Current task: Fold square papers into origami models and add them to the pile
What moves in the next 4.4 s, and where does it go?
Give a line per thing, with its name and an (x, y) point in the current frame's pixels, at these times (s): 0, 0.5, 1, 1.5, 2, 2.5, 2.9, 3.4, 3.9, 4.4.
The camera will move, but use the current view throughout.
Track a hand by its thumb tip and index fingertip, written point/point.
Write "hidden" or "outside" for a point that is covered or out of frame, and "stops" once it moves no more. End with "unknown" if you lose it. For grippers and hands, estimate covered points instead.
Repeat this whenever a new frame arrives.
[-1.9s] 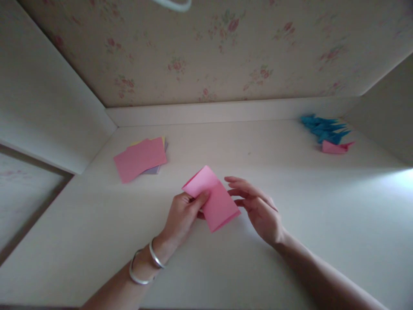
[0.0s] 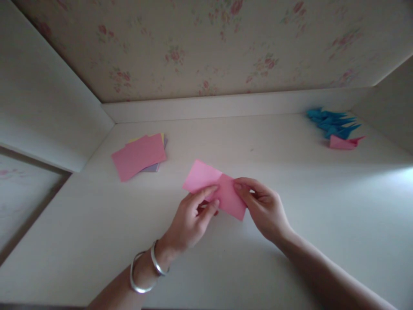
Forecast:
pink origami paper: (217, 187) (219, 192) (215, 185) (214, 182) (217, 183) (217, 182) (217, 183) (218, 183) (218, 184) (219, 178)
left hand: (216, 202)/(221, 190) (221, 216)/(226, 202) (217, 205)/(219, 201) (217, 202)/(220, 202) (218, 203)/(223, 202) (217, 201)/(218, 206) (217, 200)/(214, 206) (218, 201)/(211, 207) (217, 200)/(197, 204) (219, 203)/(208, 195)
right hand: (237, 186)/(232, 185) (235, 189)/(233, 185) (246, 194)/(237, 177) (236, 197)/(232, 198) (235, 194)/(234, 195) (235, 191)/(238, 194) (234, 188)/(238, 189) (235, 188)/(238, 190) (234, 187)/(236, 188) (238, 185)/(237, 178)

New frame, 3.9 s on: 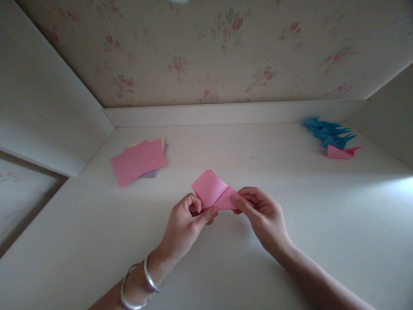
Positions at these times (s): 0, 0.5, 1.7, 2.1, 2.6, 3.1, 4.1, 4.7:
left hand: (217, 209)/(196, 213) (219, 213)/(208, 204) (210, 206)/(210, 206) (212, 206)/(209, 208) (212, 207)/(209, 208) (211, 205)/(208, 199) (212, 203)/(207, 196) (212, 205)/(198, 196)
right hand: (234, 197)/(235, 197) (237, 194)/(237, 187) (234, 207)/(228, 212) (236, 198)/(235, 199) (237, 197)/(235, 190) (237, 198)/(234, 191) (235, 197)/(231, 190) (236, 198)/(230, 194)

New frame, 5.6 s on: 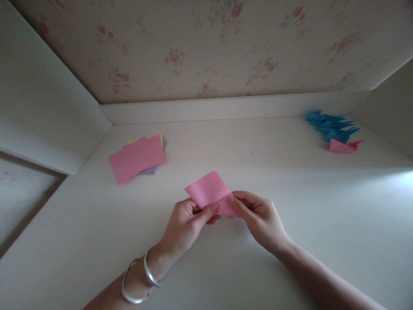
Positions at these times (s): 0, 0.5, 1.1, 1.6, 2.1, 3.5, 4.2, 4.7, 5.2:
pink origami paper: (214, 195) (215, 196) (215, 195) (219, 199) (210, 192) (209, 190) (207, 188) (216, 178) (223, 193)
left hand: (218, 204)/(217, 214) (220, 206)/(224, 219) (218, 205)/(222, 219) (220, 210)/(221, 231) (212, 200)/(213, 214) (212, 197)/(211, 223) (210, 197)/(209, 220) (204, 197)/(189, 203) (206, 207)/(217, 199)
right hand: (229, 198)/(222, 202) (231, 197)/(225, 206) (221, 207)/(221, 208) (219, 213)/(219, 203) (221, 207)/(222, 198) (249, 183)/(253, 216) (245, 186)/(244, 217) (239, 191)/(245, 216) (241, 203)/(239, 223)

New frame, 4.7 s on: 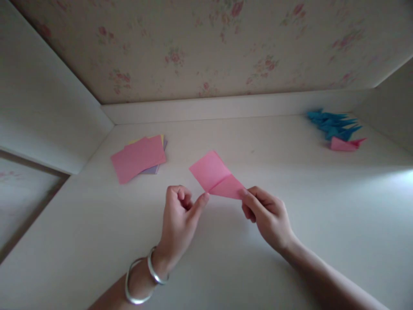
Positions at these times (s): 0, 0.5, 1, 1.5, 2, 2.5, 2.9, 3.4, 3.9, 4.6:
pink origami paper: (217, 177) (224, 192) (214, 196) (219, 199) (220, 193) (218, 186) (218, 187) (219, 188) (219, 191) (222, 192)
left hand: (205, 196)/(190, 202) (208, 206)/(218, 198) (201, 190)/(199, 187) (209, 198)/(210, 197) (210, 197)/(213, 193) (217, 206)/(223, 206) (216, 204)/(216, 198) (218, 203)/(218, 198) (221, 206)/(222, 207) (221, 205)/(222, 207)
right hand: (240, 190)/(246, 214) (242, 202)/(240, 222) (229, 215)/(221, 197) (236, 207)/(222, 202) (225, 219)/(221, 208) (235, 195)/(232, 204) (233, 193)/(230, 193) (234, 193)/(231, 195) (235, 194)/(240, 205) (235, 192)/(244, 200)

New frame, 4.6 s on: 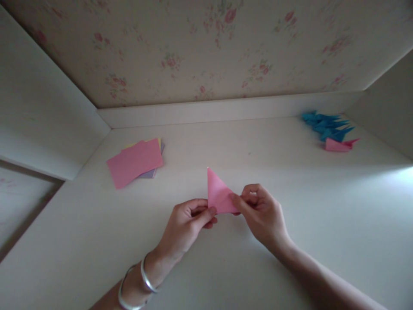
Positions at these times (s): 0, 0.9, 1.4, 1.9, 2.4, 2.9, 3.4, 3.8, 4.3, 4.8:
left hand: (218, 209)/(219, 211) (217, 209)/(216, 210) (218, 207)/(219, 209) (219, 209)/(219, 217) (213, 206)/(211, 217) (214, 205)/(215, 211) (219, 208)/(220, 211) (222, 211)/(223, 219) (220, 213)/(225, 222) (221, 212)/(223, 224)
right hand: (232, 196)/(242, 203) (233, 197)/(226, 193) (231, 197)/(226, 203) (231, 196)/(226, 204) (228, 197)/(224, 199) (227, 196)/(225, 196) (229, 193)/(228, 197) (229, 197)/(228, 202) (229, 197)/(230, 204) (217, 216)/(219, 234)

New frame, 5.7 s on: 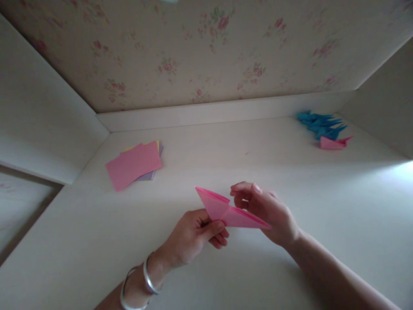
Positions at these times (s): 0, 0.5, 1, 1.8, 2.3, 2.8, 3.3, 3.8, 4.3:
pink origami paper: (227, 214) (219, 205) (219, 214) (218, 217) (218, 204) (212, 193) (212, 196) (214, 204) (217, 207)
left hand: (227, 220)/(225, 233) (214, 203)/(210, 195) (216, 206)/(225, 196) (216, 206)/(224, 201) (217, 209)/(214, 194) (216, 210)/(201, 186) (216, 208)/(208, 186) (216, 208)/(210, 188) (218, 211)/(214, 188)
right hand: (253, 184)/(237, 191) (225, 211)/(212, 209) (221, 215)/(212, 203) (222, 213)/(208, 203) (217, 225)/(214, 214) (225, 212)/(218, 212) (224, 212)/(219, 215) (223, 212)/(221, 211) (226, 210)/(223, 205)

